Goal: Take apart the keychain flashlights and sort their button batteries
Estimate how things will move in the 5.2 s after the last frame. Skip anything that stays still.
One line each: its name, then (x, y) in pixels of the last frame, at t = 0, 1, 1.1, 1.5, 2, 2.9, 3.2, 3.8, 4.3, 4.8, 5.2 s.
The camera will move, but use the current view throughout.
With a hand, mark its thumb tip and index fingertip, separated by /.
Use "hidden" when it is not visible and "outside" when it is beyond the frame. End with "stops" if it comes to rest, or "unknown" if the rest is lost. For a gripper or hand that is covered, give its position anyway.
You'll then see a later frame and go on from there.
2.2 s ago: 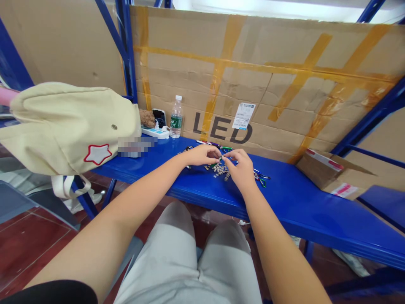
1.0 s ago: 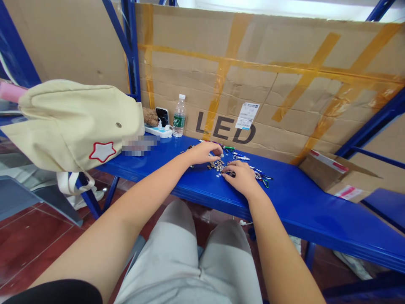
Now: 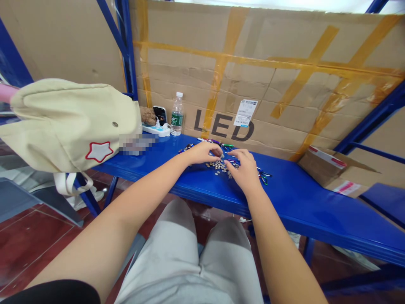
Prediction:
white keychain flashlight: hidden hidden hidden hidden hidden hidden hidden hidden hidden (253, 178) (232, 168)
blue keychain flashlight: (222, 157) (220, 156) (221, 158) (223, 156) (220, 156) (220, 156) (220, 156) (222, 158) (254, 171) hidden hidden
left hand: (217, 159)/(221, 156) (215, 160)/(219, 157) (217, 161)/(220, 158) (217, 161)/(222, 158) (215, 159)/(220, 157) (215, 158)/(220, 156) (215, 158)/(220, 156) (218, 161)/(222, 158) (218, 158)/(222, 155) (219, 160)/(222, 157) (225, 168)/(231, 166)
right hand: (226, 161)/(225, 155) (224, 161)/(223, 164) (226, 157)/(225, 159) (225, 157)/(222, 158) (229, 161)/(224, 157) (218, 168)/(214, 167) (219, 168)/(218, 168) (225, 159)/(222, 158) (258, 171)/(256, 172) (252, 180)/(253, 181) (237, 167)/(236, 167)

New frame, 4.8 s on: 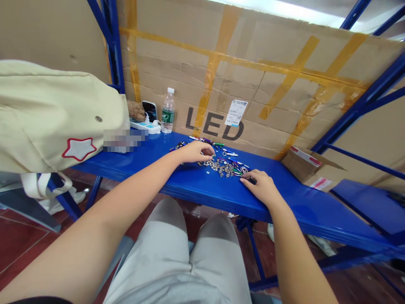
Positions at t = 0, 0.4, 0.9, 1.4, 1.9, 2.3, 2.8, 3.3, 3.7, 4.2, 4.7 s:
white keychain flashlight: (243, 177) (224, 167) (223, 163) (224, 153) (224, 154) (249, 170) hidden hidden hidden hidden hidden
blue keychain flashlight: hidden hidden hidden hidden hidden hidden (253, 176) (223, 154) (219, 153) (224, 155) (222, 155)
left hand: (210, 159)/(214, 156) (217, 168)/(222, 165) (219, 164)/(223, 162) (221, 155)/(224, 153) (220, 157)/(224, 155) (218, 149)/(220, 147) (219, 155)/(222, 154) (221, 148)/(218, 151) (218, 151)/(212, 157) (224, 155)/(214, 161) (224, 157)/(215, 160)
right hand: (242, 179)/(242, 179) (228, 166)/(227, 166) (224, 166)/(227, 167) (224, 152)/(226, 160) (223, 146)/(222, 160) (247, 168)/(253, 172) (251, 177)/(256, 182) (224, 157)/(226, 159) (218, 159)/(220, 159) (224, 156)/(224, 161) (223, 158)/(224, 162)

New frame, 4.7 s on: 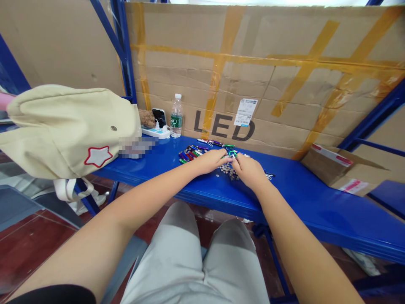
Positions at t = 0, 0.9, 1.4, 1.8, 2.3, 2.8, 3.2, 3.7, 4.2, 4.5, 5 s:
left hand: (233, 159)/(224, 162) (229, 146)/(227, 144) (205, 153)/(210, 154) (217, 149)/(219, 146) (219, 159)/(221, 157) (218, 163)/(222, 161) (218, 164)/(222, 162) (219, 166)/(223, 165) (220, 166)/(225, 165) (217, 163)/(221, 161) (218, 164)/(221, 161)
right hand: (232, 160)/(234, 164) (248, 152)/(248, 151) (243, 158)/(241, 160) (232, 170)/(230, 170) (229, 173)/(227, 174) (231, 171)/(229, 170) (230, 172)/(229, 172) (229, 160)/(228, 160) (228, 162)/(228, 162) (231, 165)/(229, 164) (227, 170)/(226, 170)

